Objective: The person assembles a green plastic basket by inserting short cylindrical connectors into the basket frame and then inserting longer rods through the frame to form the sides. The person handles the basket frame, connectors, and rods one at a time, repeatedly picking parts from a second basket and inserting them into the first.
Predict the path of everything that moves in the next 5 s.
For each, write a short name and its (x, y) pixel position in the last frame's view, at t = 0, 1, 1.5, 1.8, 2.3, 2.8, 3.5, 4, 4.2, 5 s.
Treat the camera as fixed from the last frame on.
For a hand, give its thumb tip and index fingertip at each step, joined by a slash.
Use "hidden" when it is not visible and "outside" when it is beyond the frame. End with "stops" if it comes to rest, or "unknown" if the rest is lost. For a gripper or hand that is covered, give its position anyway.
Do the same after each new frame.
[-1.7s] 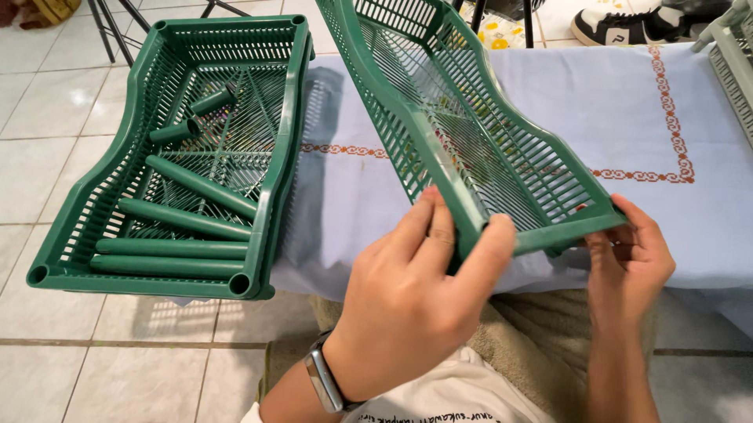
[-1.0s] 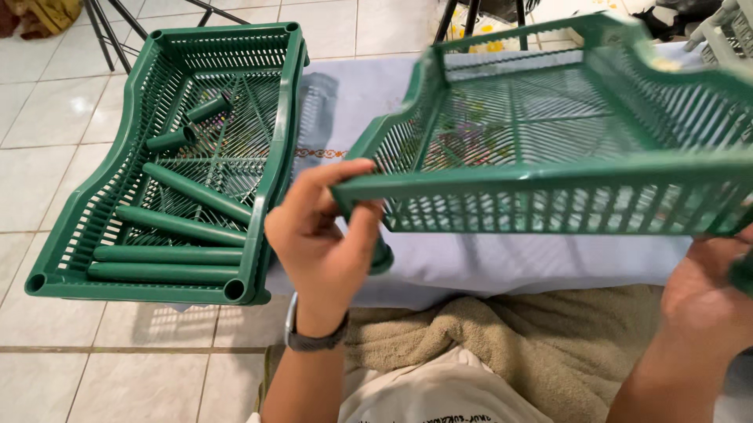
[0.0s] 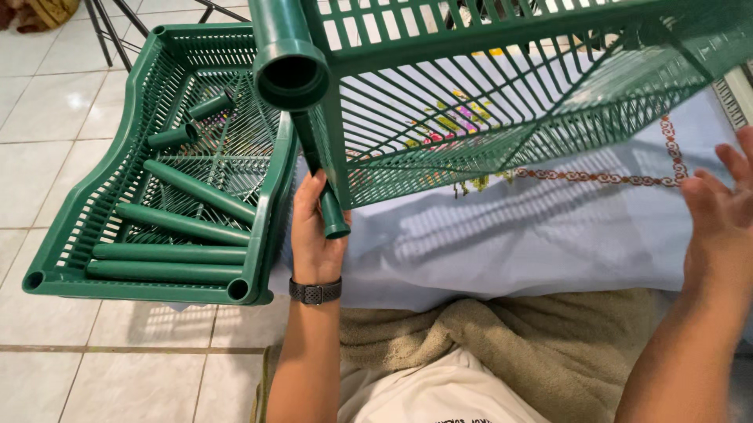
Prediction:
green plastic basket frame: (494, 100) (525, 134) (497, 141) (483, 150) stops
left hand: (318, 175)/(327, 159) (315, 196)/(340, 230) (358, 234)/(333, 203) (341, 227)/(333, 223) (339, 229)/(299, 193) (411, 239)/(407, 205) (427, 242)/(421, 199) (430, 249)/(424, 202) (427, 259)/(416, 206) (255, 247)/(254, 209)
right hand: (683, 178)/(749, 136) (676, 185)/(677, 176) (649, 174)/(649, 159) (625, 176)/(630, 156) (635, 189)/(636, 171) (519, 225)/(538, 184) (511, 233)/(532, 187) (507, 241)/(529, 193) (496, 235)/(515, 188) (319, 216)/(297, 187)

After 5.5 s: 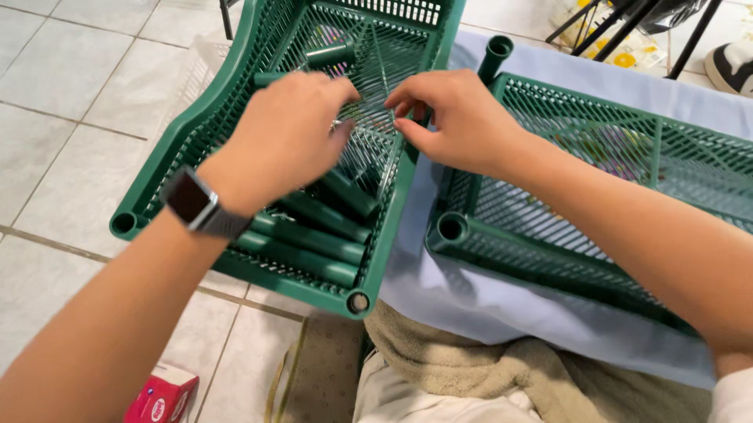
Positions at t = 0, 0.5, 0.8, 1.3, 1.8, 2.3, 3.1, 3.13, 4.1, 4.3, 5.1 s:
short green cylindrical connector: (331, 55) (331, 55) (335, 65) (344, 73) (362, 98) (395, 104) (613, 257) (621, 256) (609, 266) stops
left hand: (349, 128)/(346, 104) (312, 77)/(299, 57) (317, 82)/(305, 68) (327, 86)/(313, 79) (344, 115)/(331, 110) (380, 110)/(379, 67) (634, 277)/(658, 217) (640, 281)/(667, 219) (623, 316)/(632, 256) (623, 313)/(627, 252) (606, 298)/(628, 255)
right hand: (397, 122)/(389, 106) (354, 70)/(342, 14) (358, 70)/(350, 55) (363, 79)/(358, 66) (387, 107)/(376, 89) (417, 135)/(419, 107) (603, 317)/(668, 217) (606, 311)/(673, 218) (618, 322)/(633, 237) stops

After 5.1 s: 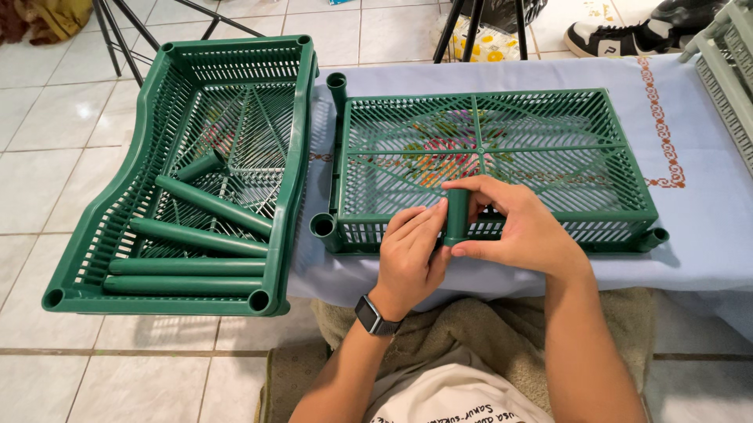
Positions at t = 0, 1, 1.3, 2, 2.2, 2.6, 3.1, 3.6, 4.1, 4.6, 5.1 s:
short green cylindrical connector: (455, 216) (471, 205) (501, 209) (674, 187) (684, 140) (677, 71) (638, 43) (623, 55) (615, 62) stops
left hand: (448, 242)/(442, 203) (450, 224)/(459, 191) (484, 220)/(496, 189) (606, 218)/(631, 174) (619, 193)/(637, 142) (598, 122)/(592, 108) (602, 95)/(578, 83) stops
right hand: (455, 257)/(446, 189) (479, 238)/(479, 161) (506, 222)/(503, 181) (643, 189)/(667, 172) (662, 153)/(686, 132) (668, 86)/(701, 32) (637, 58)/(649, 13) (626, 66)/(632, 25) (620, 72)/(619, 36) (613, 77)/(620, 40) (614, 79)/(620, 43)

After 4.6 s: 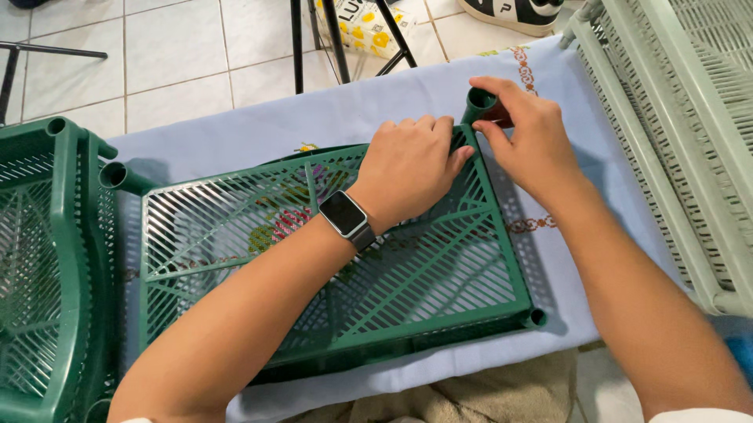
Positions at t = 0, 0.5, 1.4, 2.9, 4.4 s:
short green cylindrical connector: (476, 108) (478, 109) (479, 110) (470, 135) (470, 135)
left hand: (471, 151)/(443, 140) (471, 153)/(443, 141) (471, 155)/(443, 143) (401, 235)/(369, 168) (331, 403)/(298, 364)
right hand: (478, 123)/(475, 81) (479, 125)/(476, 85) (478, 130)/(480, 87) (423, 242)/(419, 190) (340, 379)/(332, 343)

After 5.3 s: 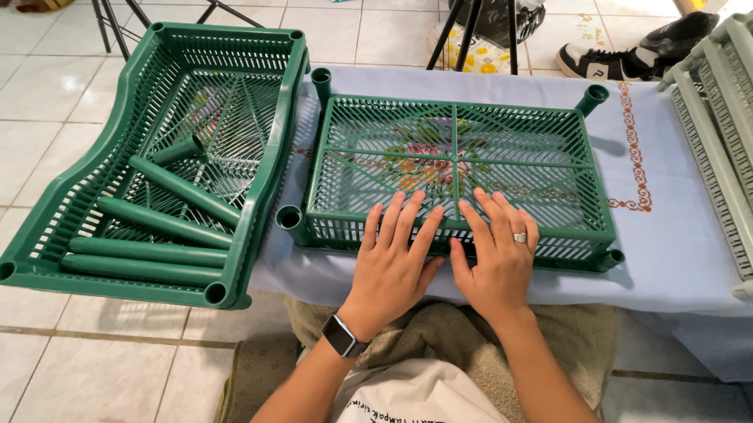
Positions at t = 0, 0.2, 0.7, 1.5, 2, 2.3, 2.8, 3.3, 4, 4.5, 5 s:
short green cylindrical connector: (178, 152) (178, 152) (178, 152) (178, 152) (178, 152) (178, 152) (186, 145) (188, 151) (195, 147) (243, 157) (323, 181)
left hand: (439, 258)/(439, 208) (435, 263)/(437, 210) (410, 269)/(400, 215) (213, 258)/(182, 208) (167, 203)/(144, 156) (162, 179)/(155, 157) (160, 167)/(164, 157) (164, 158)/(166, 146) (176, 161)/(170, 152) (222, 175)/(218, 157) (272, 202)/(285, 187)
right hand: (454, 240)/(464, 204) (452, 242)/(462, 208) (424, 237)/(427, 207) (279, 204)/(263, 179) (217, 161)/(200, 141) (196, 148)/(184, 129) (199, 159)/(181, 128) (202, 159)/(195, 140) (214, 155)/(202, 133) (266, 167)/(247, 141) (345, 191)/(330, 167)

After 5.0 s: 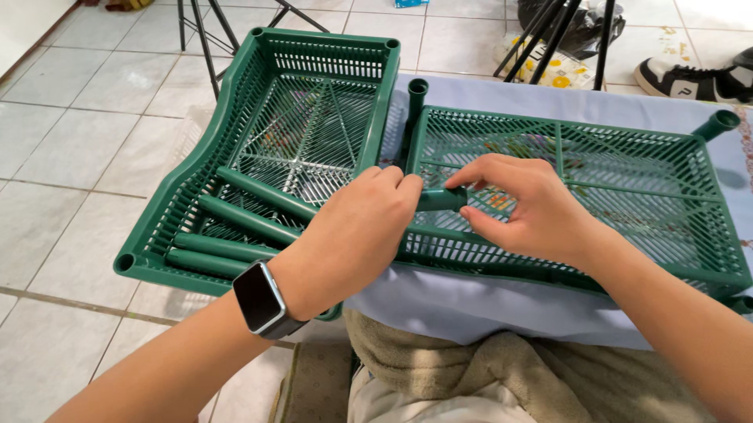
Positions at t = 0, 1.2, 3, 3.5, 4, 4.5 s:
short green cylindrical connector: (440, 200) (575, 223) (564, 237) (563, 237) (564, 236) (590, 237)
left hand: (388, 219)/(404, 205) (564, 250)/(567, 188) (549, 229)/(568, 199) (548, 229)/(567, 199) (548, 230)/(568, 198) (573, 232)/(591, 195)
right hand: (464, 212)/(451, 186) (593, 247)/(593, 217) (568, 274)/(580, 247) (567, 274)/(580, 248) (566, 273)/(578, 244) (594, 275)/(609, 235)

